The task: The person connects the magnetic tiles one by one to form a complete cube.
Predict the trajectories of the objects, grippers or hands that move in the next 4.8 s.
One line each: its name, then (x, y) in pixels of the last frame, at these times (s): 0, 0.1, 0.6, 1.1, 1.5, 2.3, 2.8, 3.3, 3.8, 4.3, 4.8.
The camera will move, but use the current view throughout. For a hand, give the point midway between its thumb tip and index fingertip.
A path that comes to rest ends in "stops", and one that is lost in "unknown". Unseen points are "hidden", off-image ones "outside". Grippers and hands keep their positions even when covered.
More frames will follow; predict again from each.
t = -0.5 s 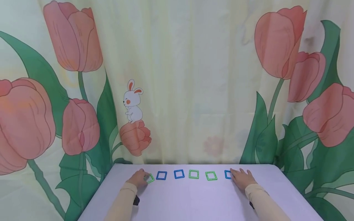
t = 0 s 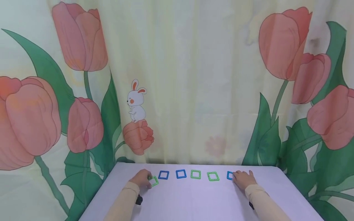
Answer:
green square magnetic tile: (153, 181) (154, 183) (162, 188) (176, 196) (189, 204) (195, 210) stops
left hand: (152, 184) (153, 186) (162, 191) (177, 198) (190, 207) (193, 210) stops

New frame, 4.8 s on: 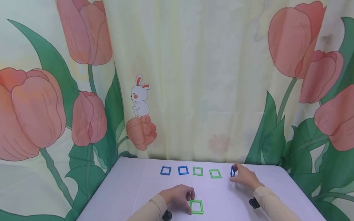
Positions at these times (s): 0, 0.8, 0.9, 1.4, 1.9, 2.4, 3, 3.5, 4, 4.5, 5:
blue square magnetic tile: (233, 172) (224, 179) (223, 181) (216, 190) (211, 198) (207, 199) (204, 201) stops
left hand: (194, 207) (194, 207) (194, 207) (194, 207) (194, 207) (194, 207) (195, 207) (195, 207) (195, 207) (186, 192) (168, 175)
right hand: (235, 175) (227, 183) (225, 185) (219, 196) (214, 204) (210, 205) (206, 206) stops

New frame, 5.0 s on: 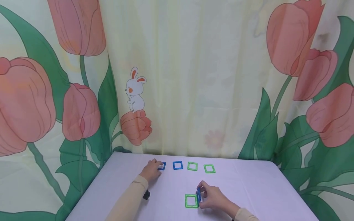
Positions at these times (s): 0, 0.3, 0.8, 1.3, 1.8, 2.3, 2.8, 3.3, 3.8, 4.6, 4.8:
blue and brown magnetic tile: (161, 166) (161, 166) (161, 168) (161, 167) (161, 166) (161, 166) (163, 166) (166, 167) (171, 170) (182, 177) (183, 180)
left hand: (163, 170) (161, 170) (161, 172) (161, 170) (161, 168) (160, 165) (162, 164) (166, 165) (172, 169) (182, 175) (184, 178)

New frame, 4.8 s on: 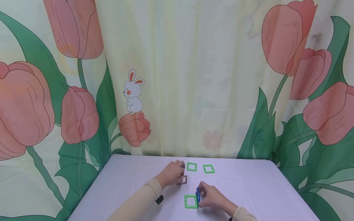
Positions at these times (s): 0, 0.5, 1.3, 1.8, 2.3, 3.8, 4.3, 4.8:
blue and brown magnetic tile: (182, 180) (186, 184) (190, 189) (190, 190) (191, 190) (196, 189) (199, 189) (200, 190)
left hand: (183, 178) (188, 181) (193, 187) (194, 190) (193, 186) (176, 175) stops

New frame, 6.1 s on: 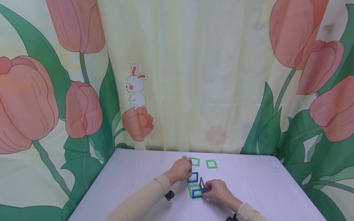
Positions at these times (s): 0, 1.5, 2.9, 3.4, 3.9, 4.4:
green square magnetic tile: (195, 191) (195, 190) (192, 187) stops
blue square magnetic tile: (198, 193) (197, 193) (186, 185) stops
blue and brown magnetic tile: (202, 185) (202, 186) (194, 190) stops
blue square magnetic tile: (192, 177) (195, 180) stops
green square magnetic tile: (195, 161) (195, 161) (184, 166) (185, 166) (192, 175) (192, 176)
left hand: (192, 175) (191, 165) (182, 166) (185, 167) (190, 172) (192, 176)
right hand: (206, 196) (204, 181) (203, 192) stops

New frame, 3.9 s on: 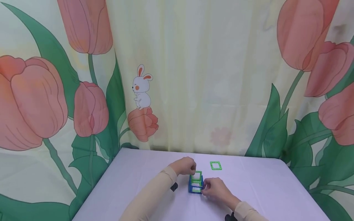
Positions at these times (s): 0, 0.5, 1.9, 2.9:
green square magnetic tile: (216, 166) (216, 166) (216, 167) (197, 175)
left hand: (195, 174) (197, 178) (193, 187) (193, 186)
right hand: (205, 193) (206, 193) (218, 166) (199, 174)

